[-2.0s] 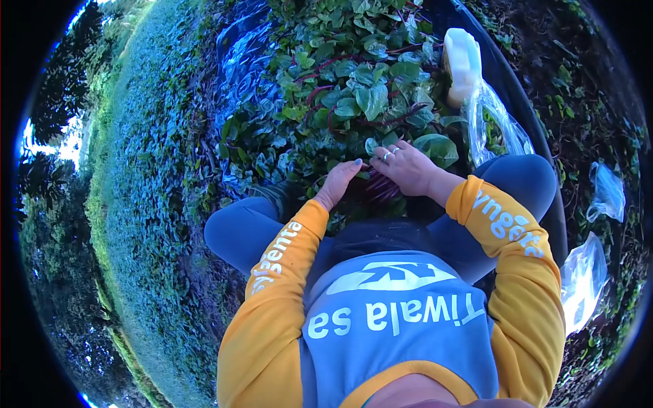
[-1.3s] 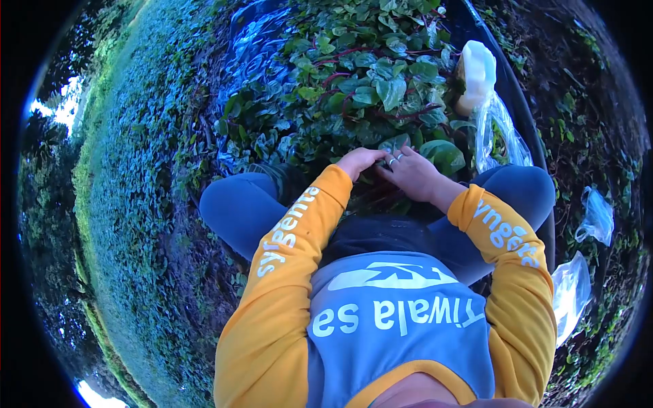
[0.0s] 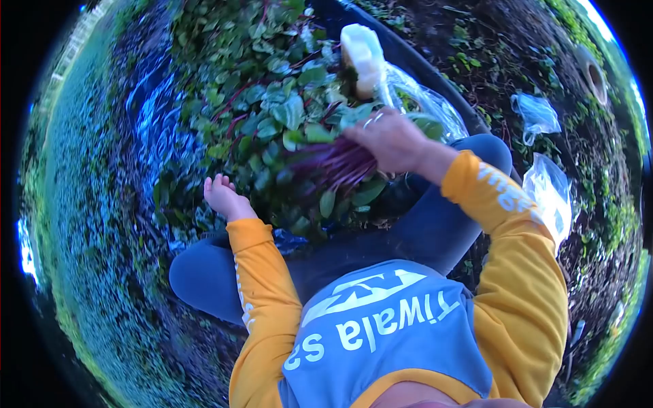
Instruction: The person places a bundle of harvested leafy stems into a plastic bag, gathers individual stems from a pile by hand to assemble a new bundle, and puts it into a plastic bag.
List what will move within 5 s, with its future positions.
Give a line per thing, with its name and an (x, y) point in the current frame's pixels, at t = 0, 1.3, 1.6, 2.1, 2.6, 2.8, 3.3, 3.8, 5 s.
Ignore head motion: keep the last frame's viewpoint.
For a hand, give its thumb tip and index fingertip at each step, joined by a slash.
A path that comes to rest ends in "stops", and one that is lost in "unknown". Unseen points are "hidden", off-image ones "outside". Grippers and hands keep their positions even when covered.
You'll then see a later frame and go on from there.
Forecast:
bundle of leafy red stems: (321, 168) (408, 108) (413, 114) (399, 113) (393, 129) (394, 128) (390, 138) (413, 128) (420, 114)
clear plastic bag: (423, 104) (423, 104) (423, 104) (423, 104) (423, 104) (473, 97) (450, 113) (442, 101) (449, 96)
left hand: (217, 177)/(209, 178) (382, 75)/(389, 80) (381, 72)/(388, 78) (376, 85)/(375, 93) (378, 96)/(372, 98) (400, 68)/(406, 78) (382, 85)/(377, 81) (377, 78)/(371, 74) (426, 59)/(422, 55)
right hand: (372, 147)/(354, 133) (443, 144)/(444, 125) (445, 157)/(448, 133) (439, 151)/(439, 128) (435, 167)/(431, 155) (437, 166)/(432, 155) (433, 171)/(428, 156) (448, 142)/(449, 127) (423, 131)/(422, 111)

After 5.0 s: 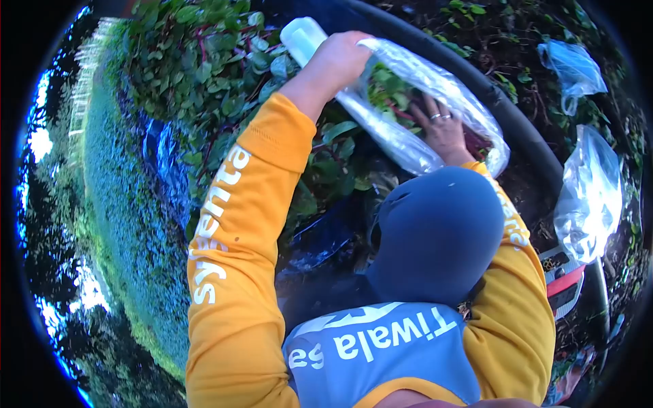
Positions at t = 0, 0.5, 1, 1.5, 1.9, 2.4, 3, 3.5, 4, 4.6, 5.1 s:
bundle of leafy red stems: (413, 107) (391, 99) (337, 214) hidden hidden hidden hidden hidden hidden hidden hidden
clear plastic bag: (423, 102) (367, 116) stops
small bunch of leafy red stems: hidden (275, 168) (241, 162) (204, 181) (200, 195) (195, 204) (212, 199) (222, 194) (216, 207) (249, 251) (271, 244)
leafy red stem: hidden hidden hidden hidden hidden hidden hidden hidden hidden (196, 204) (208, 180)
left hand: (374, 52)/(372, 41) (266, 194)/(266, 183) (231, 185)/(229, 176) (202, 190)/(200, 178) (174, 190)/(200, 180) (123, 243)/(133, 242) (235, 214)/(240, 214) (252, 216)/(252, 218) (202, 201)/(195, 201) (196, 245)/(184, 240) (210, 184)/(211, 179)
right hand: (421, 130)/(413, 105) (419, 134)/(405, 100) (304, 191)/(263, 151) (206, 174)/(212, 165) (205, 191)/(210, 188) (213, 195)/(215, 189) (254, 220)/(243, 208) (261, 216)/(247, 208) (251, 228)/(239, 221) (270, 246)/(269, 241) (280, 242)/(275, 236)

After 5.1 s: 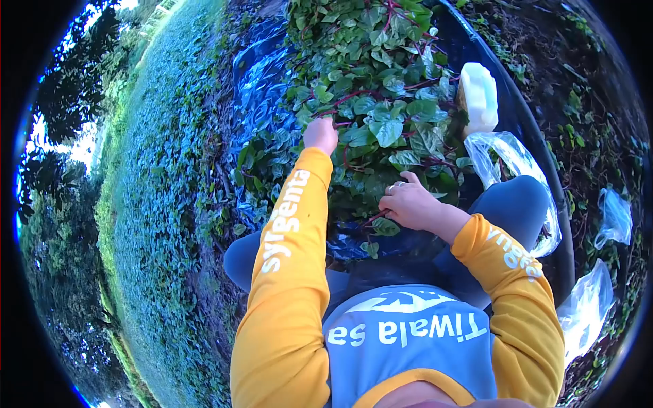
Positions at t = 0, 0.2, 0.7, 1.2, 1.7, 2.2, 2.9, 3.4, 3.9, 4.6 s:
small bunch of leafy red stems: (377, 214) (384, 210) (374, 199) (379, 206) (384, 213) (386, 207) (381, 202) (391, 203) (392, 193) (385, 183)
leafy red stem: (352, 122) (359, 116) (344, 76) (323, 121) (380, 135) (373, 108) (372, 193) hidden hidden hidden
leafy red stem: hidden hidden hidden hidden hidden hidden (383, 138) (373, 131) (373, 154) (376, 162)
left hand: (333, 126)/(334, 123) (333, 120)/(332, 115) (287, 86)/(288, 79) (271, 123)/(271, 113) (346, 142)/(351, 137) (321, 128)/(324, 120) (338, 150)/(342, 144) (361, 133)/(364, 132) (360, 144)/(366, 148) (369, 171)/(370, 173)
right hand: (389, 216)/(385, 209) (395, 209)/(393, 205) (391, 193)/(391, 189) (397, 197)/(396, 194) (400, 207)/(397, 206) (403, 199)/(401, 197) (403, 195)/(400, 193) (411, 194)/(406, 194) (409, 182)/(407, 178) (405, 176)/(402, 172)

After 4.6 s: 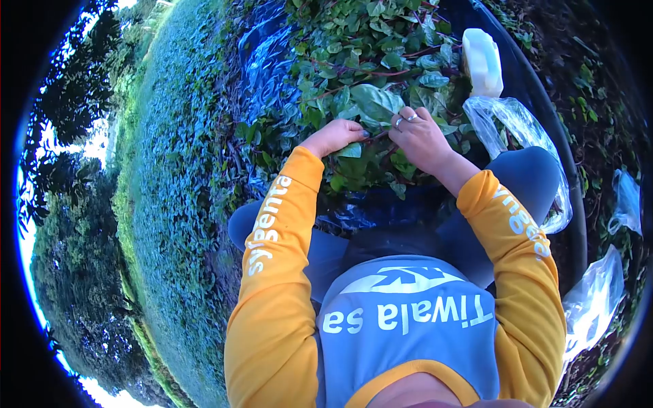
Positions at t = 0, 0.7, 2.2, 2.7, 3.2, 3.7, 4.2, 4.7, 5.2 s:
small bunch of leafy red stems: (383, 148) (376, 152) (366, 163) (370, 160) (374, 162) (372, 162) (371, 161) (373, 163) (371, 167)
left hand: (367, 137)/(369, 140) (248, 118)/(241, 126) (314, 159)/(315, 156) (310, 149)/(312, 151) (320, 158)/(323, 155) (313, 159)/(310, 157) (327, 155)/(318, 159) (316, 155)/(312, 158) (356, 154)/(359, 144)
right hand: (401, 140)/(398, 136) (399, 148)/(397, 148) (393, 152)/(387, 153) (394, 156)/(390, 156) (397, 157)/(393, 158) (397, 157)/(393, 158) (394, 158)/(391, 159) stops

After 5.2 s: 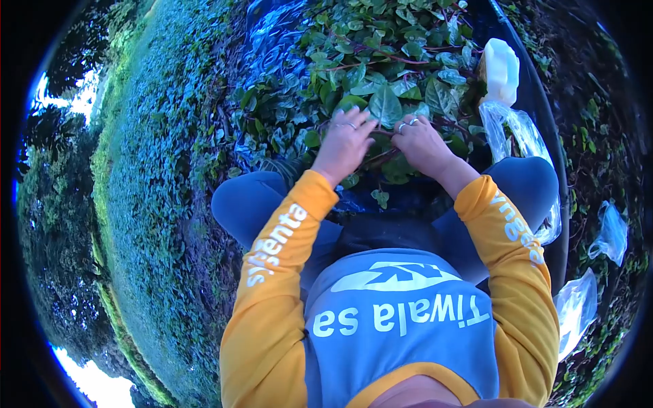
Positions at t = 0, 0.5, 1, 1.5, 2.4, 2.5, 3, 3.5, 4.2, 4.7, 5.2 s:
small bunch of leafy red stems: (382, 148) (387, 166) (381, 173) (393, 133) (398, 138) (396, 133) (392, 133) (388, 134) (387, 139) (387, 142) (381, 151)
leafy red stem: hidden hidden (390, 86) (405, 63) (379, 104) (376, 104) (376, 108) (371, 109) (372, 117) (367, 119) hidden
left hand: (370, 131)/(376, 122) (386, 149)/(389, 145) (325, 112)/(336, 115) (397, 56)/(399, 56) (390, 118)/(397, 113) (381, 110)/(381, 99) (371, 100)/(369, 101) (354, 107)/(348, 101) (351, 116)/(347, 107) (385, 129)/(387, 133) (363, 122)/(352, 130)
right hand: (403, 145)/(400, 145) (399, 166)/(400, 164) (395, 176)/(396, 176) (414, 130)/(410, 125) (418, 135)/(411, 132) (418, 133)/(411, 129) (413, 133)/(407, 132) (410, 133)/(404, 131) (409, 136)/(402, 133) (405, 140)/(398, 136) (403, 146)/(398, 142)

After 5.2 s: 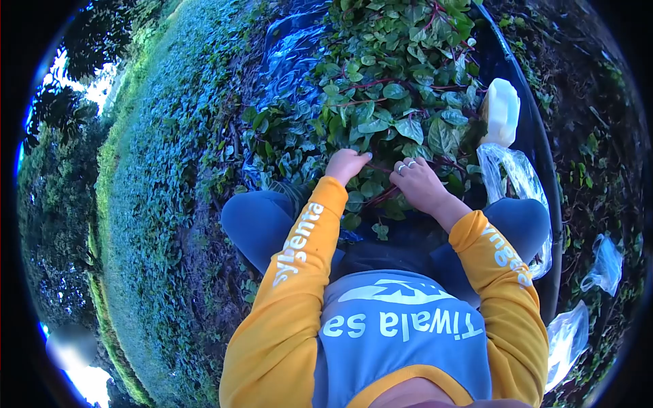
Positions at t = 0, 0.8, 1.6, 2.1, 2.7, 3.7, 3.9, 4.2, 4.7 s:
small bunch of leafy red stems: (382, 186) (379, 200) (382, 197) (383, 197) (378, 202) (387, 186) (388, 185) (383, 189) (395, 199)
leafy red stem: hidden (359, 100) (364, 72) (361, 111) (356, 126) hidden hidden hidden hidden
leafy red stem: hidden (392, 79) (392, 79) (392, 79) (392, 79) (398, 79) (400, 75) (392, 88) (385, 159)
left hand: (368, 157)/(356, 163) (289, 140)/(271, 142) (342, 46)/(347, 47) (322, 106)/(328, 99) (322, 129)/(327, 121) (366, 90)/(367, 87) (365, 85)/(365, 80) (350, 110)/(352, 101) (362, 158)/(365, 154)
right hand: (402, 183)/(398, 179) (400, 195)/(396, 192) (401, 189)/(398, 186) (407, 191)/(401, 187) (400, 189)/(391, 185) (404, 182)/(400, 177) (406, 179)/(403, 173) (407, 179)/(404, 172) (415, 182)/(411, 176)

